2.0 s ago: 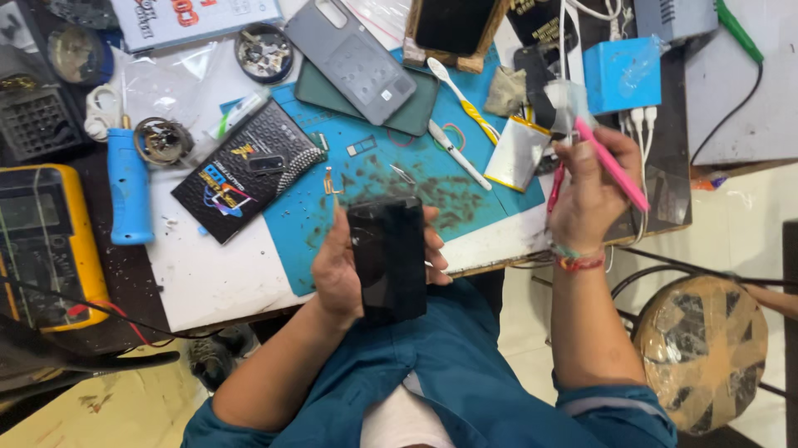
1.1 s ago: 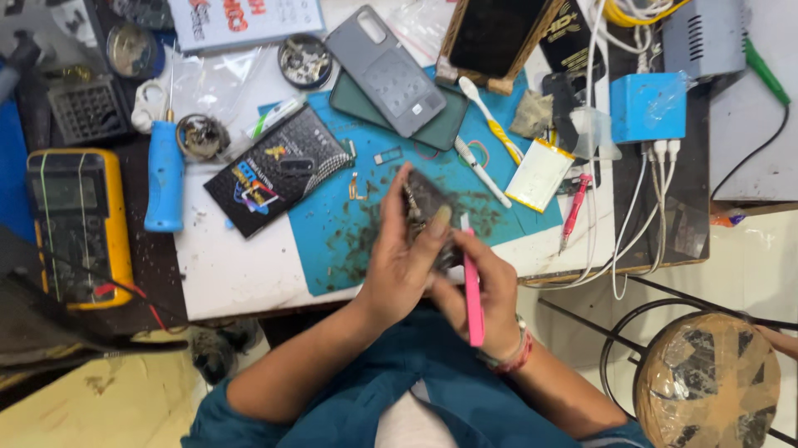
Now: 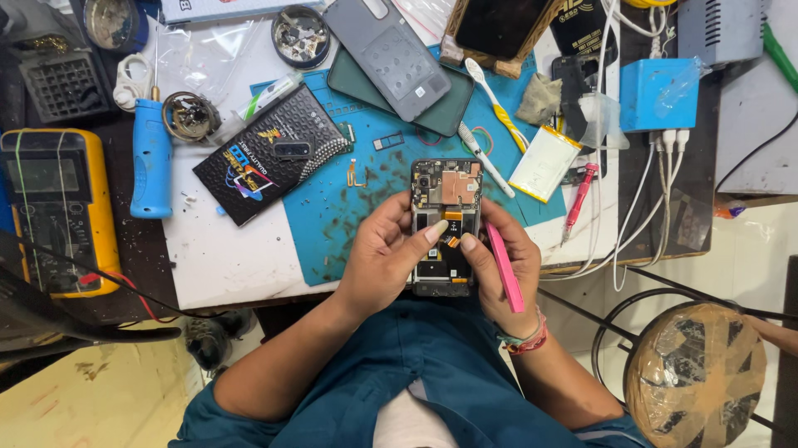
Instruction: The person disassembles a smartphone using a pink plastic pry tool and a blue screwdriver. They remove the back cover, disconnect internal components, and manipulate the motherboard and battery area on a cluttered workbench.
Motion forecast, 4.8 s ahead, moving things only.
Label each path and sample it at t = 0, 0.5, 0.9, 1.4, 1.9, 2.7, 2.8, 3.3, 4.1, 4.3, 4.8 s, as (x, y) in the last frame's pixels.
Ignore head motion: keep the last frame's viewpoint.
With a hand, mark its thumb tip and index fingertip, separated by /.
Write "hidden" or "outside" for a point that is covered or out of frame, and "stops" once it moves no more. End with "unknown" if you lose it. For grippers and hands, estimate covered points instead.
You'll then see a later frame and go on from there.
smartphone chassis with motherboard: (445, 227) (441, 232) (436, 244) (436, 247) (436, 248) (432, 251) (432, 250) (428, 250) (440, 259) (445, 261) (459, 204)
pink plastic utility knife: (504, 268) (524, 249) (529, 252) (533, 254) (535, 257) (524, 258) (521, 259) (506, 271) (524, 277) (531, 266) (533, 267)
left hand: (434, 230)/(443, 194) (427, 224)/(442, 204) (434, 228)/(439, 209) (437, 231)/(441, 213) (438, 232)/(442, 214) (434, 230)/(441, 214) (434, 230)/(439, 213) (426, 228)/(437, 213) (438, 237)/(447, 221) (448, 244)/(458, 221) (467, 244)/(455, 193)
right hand: (467, 241)/(476, 201) (493, 217)/(491, 187) (483, 221)/(490, 191) (481, 228)/(493, 192) (485, 226)/(488, 196) (477, 228)/(489, 207) (471, 230)/(488, 207) (463, 249)/(486, 211) (478, 261)/(500, 212) (480, 238)/(495, 205) (476, 233)/(506, 204)

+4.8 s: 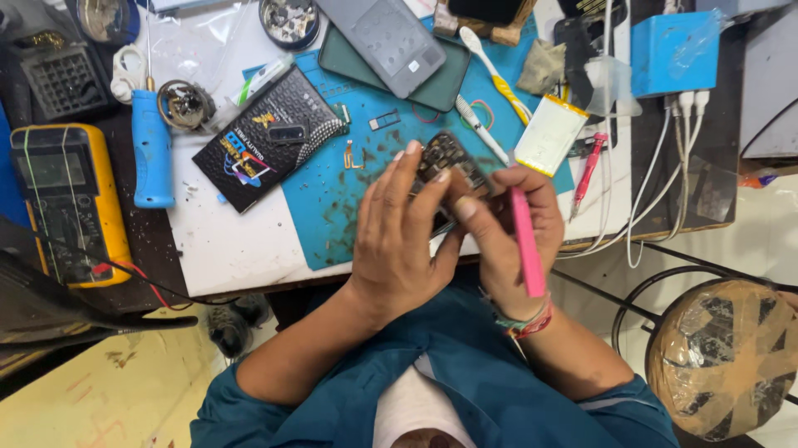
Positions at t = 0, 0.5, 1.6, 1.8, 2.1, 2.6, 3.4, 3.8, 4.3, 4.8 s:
smartphone chassis with motherboard: (446, 180) (415, 240) (413, 246) (411, 249) (410, 259) (415, 264) (417, 253) (425, 259) (432, 259) (412, 272)
phone display panel with yellow backing: hidden (415, 240) (413, 248) (411, 252) (410, 261) (414, 272) (413, 265) (425, 265) (432, 264) (412, 275)
pink plastic utility knife: (526, 241) (568, 231) (553, 244) (548, 230) (545, 226) (538, 217) (554, 258) (535, 224) (525, 216) (513, 254)
left hand: (457, 222)/(439, 169) (372, 202)/(434, 188) (374, 220)/(428, 204) (369, 219)/(427, 204) (365, 231)/(421, 225) (371, 249)/(417, 252) (375, 266)/(420, 250) (374, 265)/(423, 253) (382, 266)/(430, 253) (367, 247)/(423, 239)
right hand: (466, 210)/(496, 179) (520, 200)/(523, 167) (479, 208)/(478, 195) (480, 211)/(478, 197) (486, 225)/(476, 212) (494, 236)/(482, 225) (474, 240)/(475, 225) (485, 253)/(474, 242) (491, 241)/(485, 231) (455, 274)/(462, 264)

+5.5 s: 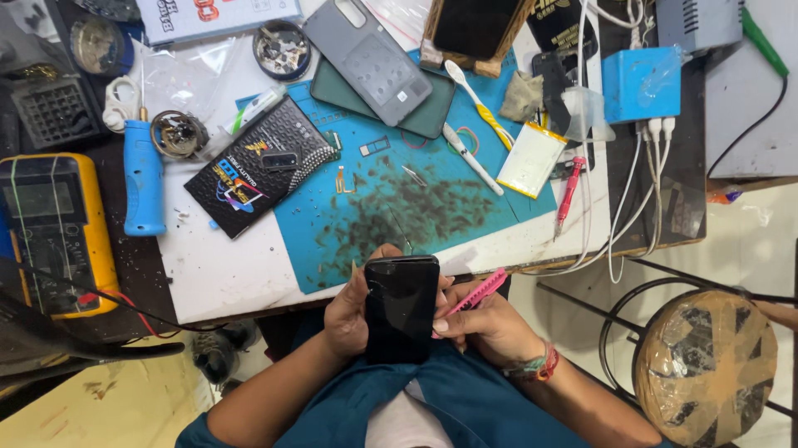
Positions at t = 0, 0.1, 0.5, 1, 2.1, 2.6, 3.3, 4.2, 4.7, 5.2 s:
smartphone chassis with motherboard: (400, 309) (397, 305) (410, 305) (411, 303) (413, 307) (413, 320) (416, 321) (393, 246) (341, 172) (224, 152)
phone display panel with yellow backing: (400, 310) (397, 308) (409, 311) (406, 308) (407, 315) (401, 326) (402, 329) (408, 321) (437, 250) (483, 273)
pink plastic utility knife: (474, 296) (478, 299) (565, 263) (541, 243) (500, 257) (503, 283) (494, 269) (524, 268) (514, 220) (577, 260)
left hand: (356, 268)/(406, 261) (349, 263)/(405, 264) (369, 300)/(416, 274) (375, 296)/(421, 282) (386, 300)/(435, 285) (398, 305)/(435, 296) (412, 294)/(440, 296) (367, 237)/(398, 208) (296, 199)/(316, 151) (145, 181)/(187, 109)
right hand: (442, 323)/(439, 318) (441, 324)/(442, 317) (501, 266)/(505, 255) (485, 274)/(478, 261) (449, 291)/(447, 280) (450, 319)/(446, 301) (447, 308)/(443, 294) (469, 300)/(469, 289) (484, 238)/(476, 228) (544, 275)/(539, 261)

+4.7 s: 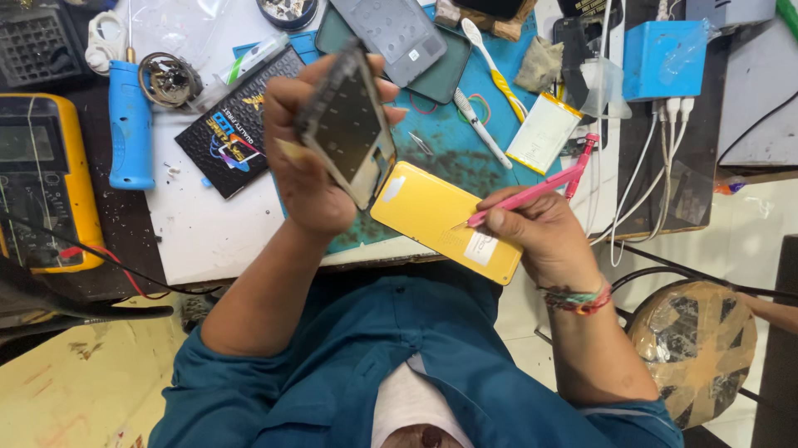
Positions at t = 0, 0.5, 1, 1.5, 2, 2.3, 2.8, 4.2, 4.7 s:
smartphone chassis with motherboard: (349, 127) (215, 98) (320, 160) (362, 193) (295, 168) (312, 185) (408, 206) (413, 203) (359, 202)
phone display panel with yellow backing: (446, 221) (493, 250) (608, 105) stops
pink plastic utility knife: (526, 195) (586, 240) (658, 156) (537, 206) (510, 133) (465, 121) stops
left hand: (298, 154)/(322, 101) (123, 125)/(172, 43) (246, 138)/(322, 100) (298, 149)/(373, 127) (213, 157)/(288, 119) (265, 194)/(285, 141) (448, 239)/(431, 186) (433, 247)/(413, 193) (322, 180)/(357, 145)
right hand: (493, 213)/(485, 202) (552, 255)/(547, 240) (620, 135)/(620, 129) (507, 188)/(524, 163) (466, 180)/(532, 98) (443, 207)/(457, 173) (457, 211)/(444, 186) (472, 213)/(449, 183) (432, 184)/(443, 157)

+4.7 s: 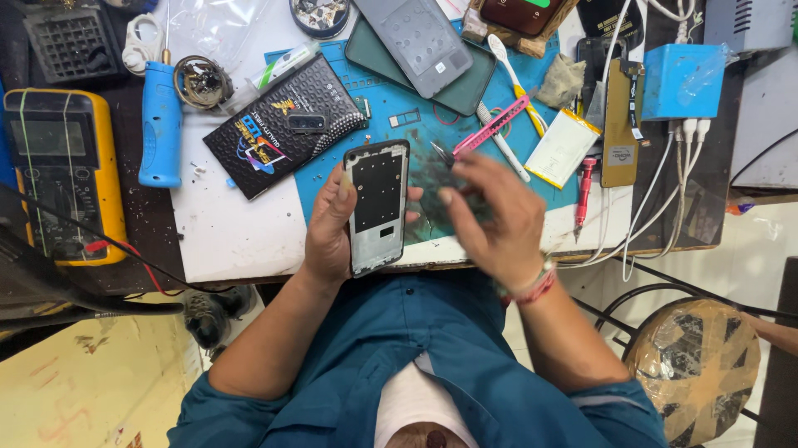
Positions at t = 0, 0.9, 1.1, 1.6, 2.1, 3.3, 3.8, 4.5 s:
smartphone chassis with motherboard: (377, 208) (380, 204) (383, 206) (383, 205) (388, 205) (375, 186) (368, 229) (343, 118)
blue electric screwdriver tool: (160, 124) (160, 124) (160, 124) (160, 124) (160, 124) (198, 127) (388, 221) (462, 265)
left hand: (343, 185)/(376, 153) (343, 177)/(383, 150) (346, 178)/(384, 152) (348, 181)/(385, 152) (360, 180)/(389, 161) (334, 166)/(393, 156) (325, 169)/(370, 168) (277, 98)/(349, 67)
right hand: (449, 193)/(461, 168) (480, 72)/(509, 37) (483, 65)/(514, 26) (453, 206)/(464, 188) (457, 257)/(464, 254) (184, 188)/(182, 157) (451, 266)/(396, 188) (448, 282)/(472, 242)

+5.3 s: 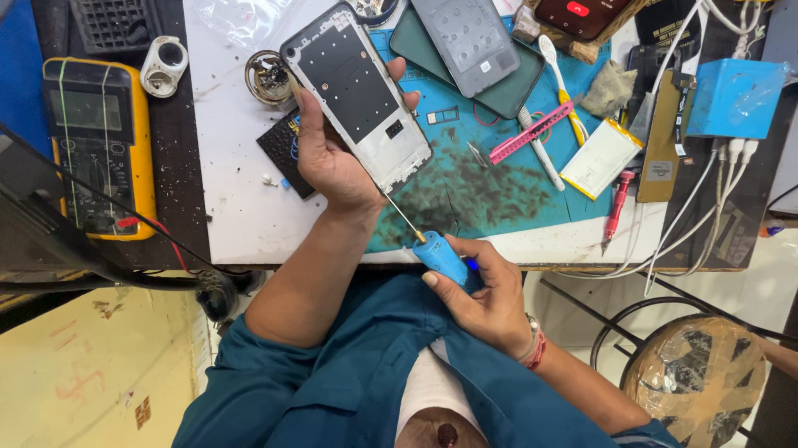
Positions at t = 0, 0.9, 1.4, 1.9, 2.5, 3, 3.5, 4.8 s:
smartphone chassis with motherboard: (357, 98) (371, 105) (386, 110) (390, 111) (413, 118) (419, 120) (398, 115) (440, 198)
blue electric screwdriver tool: (443, 259) (434, 248) (435, 243) (435, 242) (442, 235) (440, 231) (466, 277) (615, 209)
left hand: (298, 95)/(356, 59) (306, 101)/(371, 65) (327, 103)/(386, 70) (339, 108)/(393, 70) (367, 120)/(411, 82) (380, 128)/(417, 81) (344, 110)/(405, 78) (432, 138)/(481, 156)
right hand: (430, 277)/(446, 240) (417, 266)/(430, 230) (417, 261)/(430, 225) (415, 259)/(430, 223) (420, 252)/(437, 212) (420, 252)/(435, 207) (448, 295)/(469, 259) (617, 218)/(624, 204)

